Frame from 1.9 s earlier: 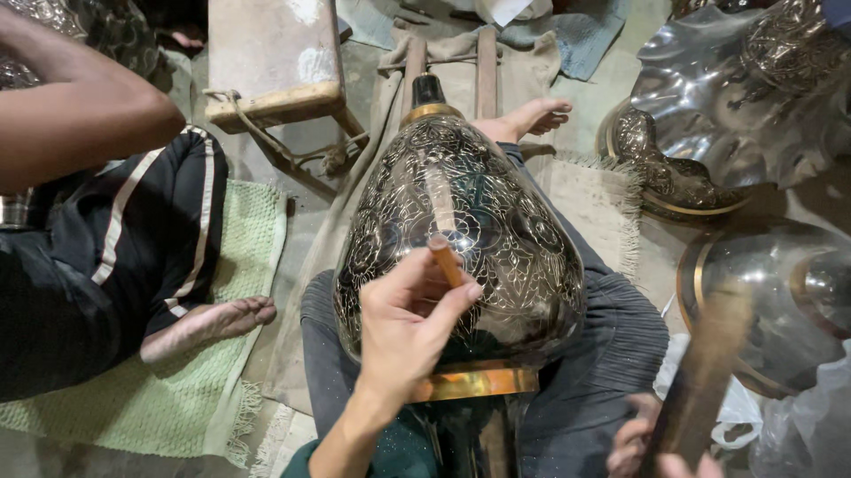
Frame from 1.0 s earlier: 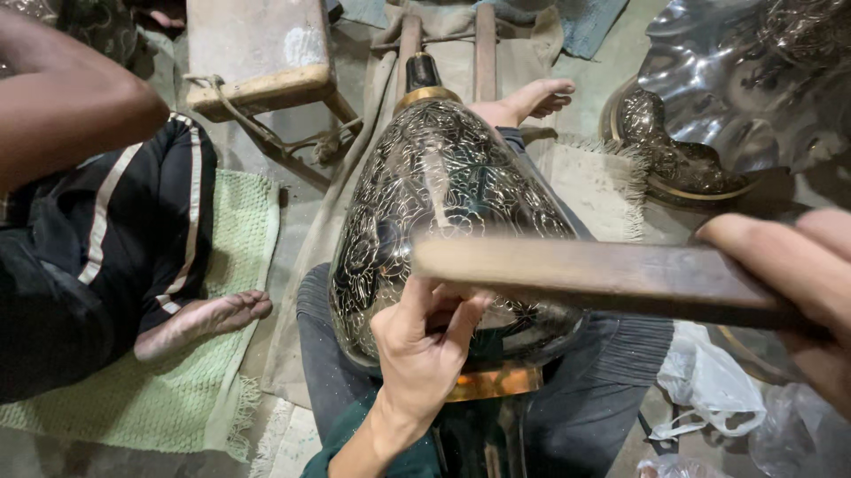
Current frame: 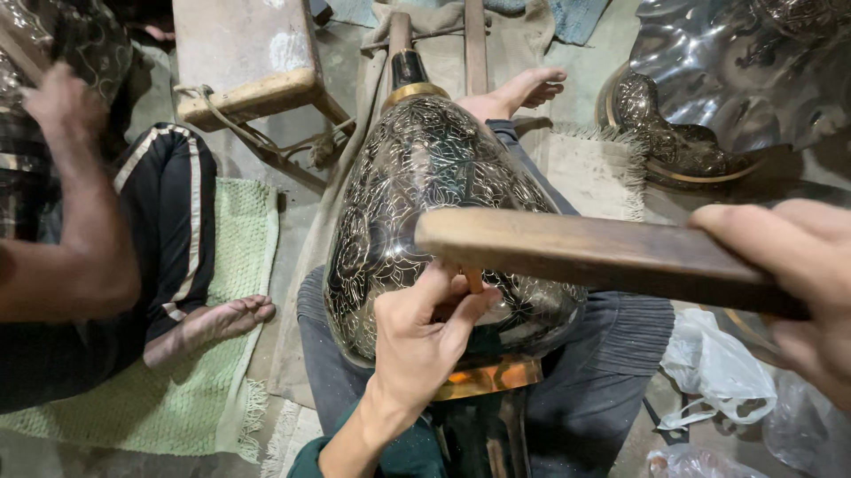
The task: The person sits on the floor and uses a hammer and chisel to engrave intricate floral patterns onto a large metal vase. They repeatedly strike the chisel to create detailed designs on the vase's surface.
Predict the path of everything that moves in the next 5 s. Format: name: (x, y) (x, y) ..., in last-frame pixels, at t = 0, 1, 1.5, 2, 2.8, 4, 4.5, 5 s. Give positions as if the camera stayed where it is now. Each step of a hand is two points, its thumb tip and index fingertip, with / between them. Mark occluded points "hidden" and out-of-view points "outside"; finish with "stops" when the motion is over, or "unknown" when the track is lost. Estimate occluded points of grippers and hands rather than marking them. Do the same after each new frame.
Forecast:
orange-handled chisel: (473, 280) (523, 285) (553, 323) (554, 305) (557, 325) (450, 280) (459, 294) (467, 278)
flat wooden mallet stick: (605, 255) (663, 316) (704, 393) (622, 388) (736, 403) (607, 276) (595, 278) (582, 261)
left hand: (487, 290)/(476, 265) (519, 314)/(541, 260) (532, 348)/(581, 312) (539, 333)/(579, 295) (528, 345)/(585, 317) (470, 290)/(444, 259) (474, 289)/(462, 260) (485, 291)/(468, 256)
right hand: (719, 304)/(690, 220) (723, 371)/(725, 311) (671, 417)/(698, 384) (623, 435)/(647, 404) (649, 419)/(692, 378) (709, 331)/(682, 246) (759, 325)/(664, 207) (726, 327)/(681, 240)

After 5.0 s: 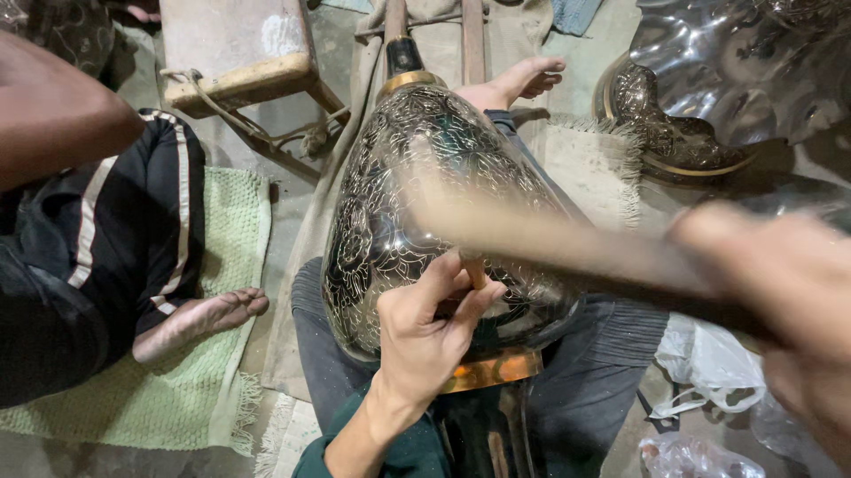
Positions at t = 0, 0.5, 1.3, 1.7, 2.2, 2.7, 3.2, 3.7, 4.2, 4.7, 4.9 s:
orange-handled chisel: (476, 274) (482, 262) (557, 289) (564, 308) (576, 324) (583, 353) (583, 351) (580, 345) (557, 299) (502, 302) (495, 275)
flat wooden mallet stick: (592, 255) (677, 277) (682, 326) (766, 369) (759, 401) (636, 397) (668, 432) (664, 408) (750, 316) (620, 320) (645, 286)
left hand: (494, 287)/(477, 251) (496, 281)/(483, 229) (548, 317)/(579, 271) (550, 334)/(597, 294) (556, 343)/(611, 312) (550, 369)/(616, 354) (550, 364)/(621, 356) (550, 357)/(612, 344) (539, 326)/(571, 278) (510, 311)/(505, 296) (506, 284)/(497, 252)
right hand: (739, 321)/(694, 234) (741, 364)/(730, 282) (717, 379)/(744, 326) (689, 412)/(711, 393) (682, 432)/(732, 398) (623, 444)/(654, 409) (610, 440)/(652, 415) (628, 430)/(662, 401) (716, 394)/(729, 327) (762, 386)/(728, 285) (735, 362)/(713, 277)

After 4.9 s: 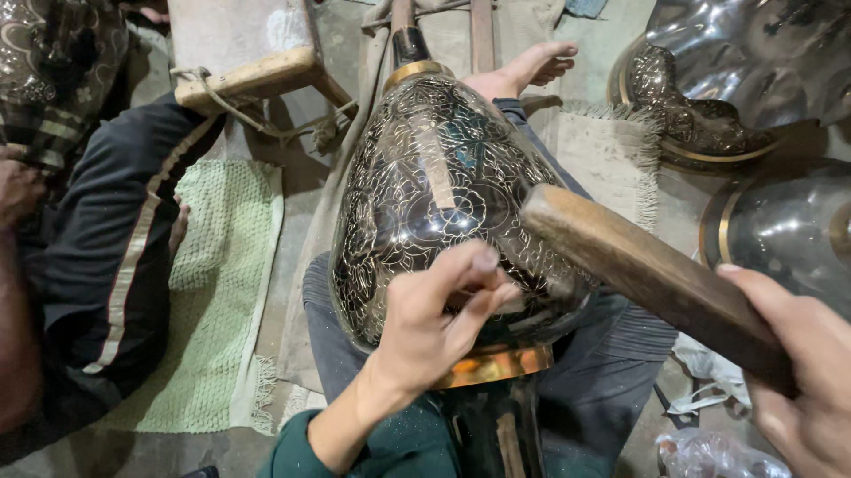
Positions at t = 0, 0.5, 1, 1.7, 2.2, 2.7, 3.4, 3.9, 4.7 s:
orange-handled chisel: (491, 275) (529, 277) (543, 275) (569, 316) (575, 327) (546, 318) (519, 330) (528, 326) (534, 343)
flat wooden mallet stick: (654, 283) (692, 283) (807, 278) (649, 340) (770, 399) (661, 350) (658, 362) (683, 366) (699, 391)
left hand: (503, 285)/(493, 252) (522, 302)/(542, 257) (537, 306)/(559, 253) (548, 338)/(590, 305) (547, 345)/(592, 318) (536, 341)/(570, 309) (525, 350)/(548, 321) (521, 346)/(533, 322) (518, 357)/(531, 334)
right hand: (751, 363)/(728, 273) (751, 343)/(756, 277) (747, 350)/(755, 313) (674, 427)/(690, 357) (695, 424)/(716, 397) (743, 421)/(756, 363) (757, 407)/(755, 353) (778, 428)/(758, 347) (732, 418)/(748, 370)

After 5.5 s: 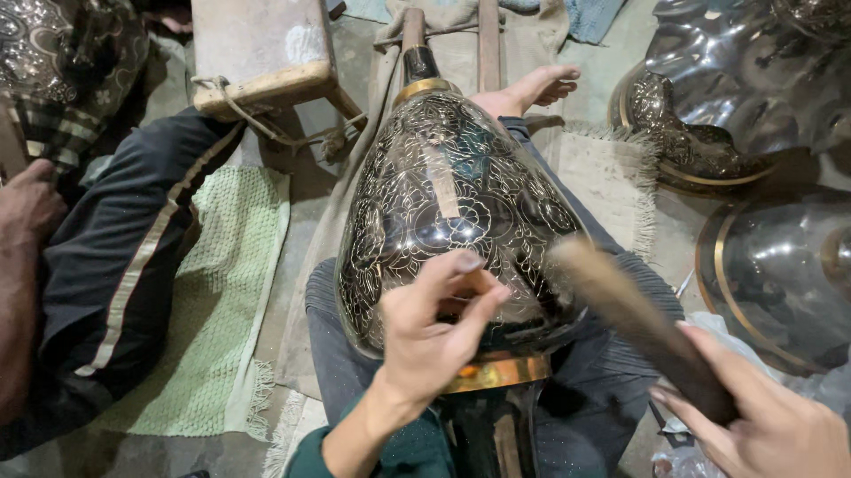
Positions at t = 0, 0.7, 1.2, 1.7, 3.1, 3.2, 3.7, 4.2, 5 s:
orange-handled chisel: (481, 279) (478, 292) (480, 280) (482, 269) (583, 296) (580, 301) (575, 272) (521, 237) (478, 262)
flat wooden mallet stick: (644, 328) (611, 287) (598, 301) (619, 256) (777, 384) (683, 373) (691, 368) (657, 326) (613, 231)
left hand: (501, 293)/(479, 256) (504, 293)/(495, 267) (487, 297)/(474, 294) (503, 277)/(483, 256) (560, 324)/(597, 292) (559, 328)/(601, 298) (558, 305)/(581, 272) (535, 271)/(543, 224) (497, 272)/(476, 239)
right hand: (670, 397)/(696, 324) (723, 327)/(706, 249) (742, 321)/(683, 247) (754, 295)/(692, 238) (707, 421)/(730, 403) (695, 422)/(726, 390) (665, 404)/(703, 370) (710, 386)/(710, 322) (759, 283)/(727, 199)

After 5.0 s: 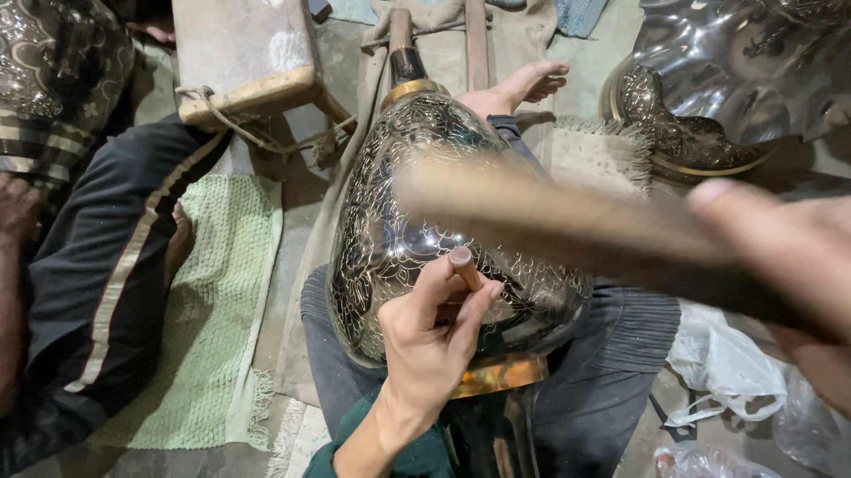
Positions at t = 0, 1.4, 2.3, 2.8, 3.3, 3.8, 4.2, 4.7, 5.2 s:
orange-handled chisel: (469, 275) (586, 283) (482, 291) (469, 311) (477, 308) (483, 305) (481, 325) (456, 308) (487, 284)
flat wooden mallet stick: (605, 239) (710, 366) (632, 315) (602, 296) (621, 328) (579, 372) (591, 399) (628, 320) (639, 282)
left hand: (489, 284)/(466, 252) (568, 314)/(621, 266) (507, 291)/(481, 279) (500, 292)/(482, 290) (497, 308)/(484, 309) (488, 300)/(498, 287) (516, 321)/(501, 302) (486, 293)/(470, 277) (508, 292)/(485, 262)
right hand: (754, 290)/(719, 206) (670, 401)/(720, 362) (691, 386)/(683, 311) (761, 347)/(727, 266) (776, 357)/(690, 288) (781, 407)/(708, 327) (727, 380)/(675, 306) (779, 370)/(739, 290) (739, 338)/(696, 267)

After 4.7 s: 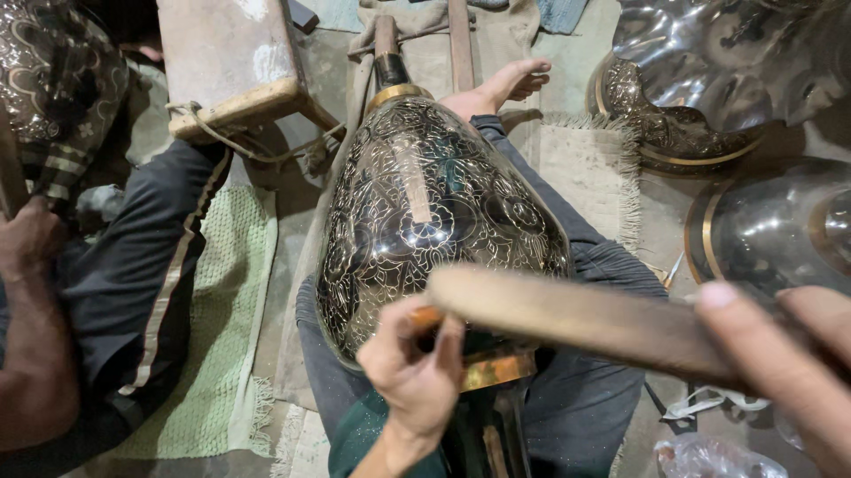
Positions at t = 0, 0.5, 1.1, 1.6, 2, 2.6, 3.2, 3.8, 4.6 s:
orange-handled chisel: (427, 317) (458, 293) (493, 284) (538, 297) (501, 296) (489, 300) (466, 333) (446, 363) (484, 304)
flat wooden mallet stick: (605, 323) (620, 283) (653, 308) (726, 336) (672, 336) (673, 292) (578, 377) (587, 430) (619, 300)
left hand: (457, 302)/(440, 286) (480, 300)/(454, 271) (500, 301)/(500, 254) (527, 325)/(550, 282) (498, 322)/(516, 284) (486, 317)/(500, 282) (480, 357)/(468, 341) (478, 342)/(444, 338) (485, 315)/(487, 290)
right hand: (757, 370)/(709, 291) (722, 337)/(674, 266) (758, 384)/(753, 296) (738, 382)/(776, 319) (748, 394)/(751, 325) (739, 379)/(748, 303) (739, 444)/(675, 353) (683, 449)/(597, 385) (707, 369)/(671, 285)

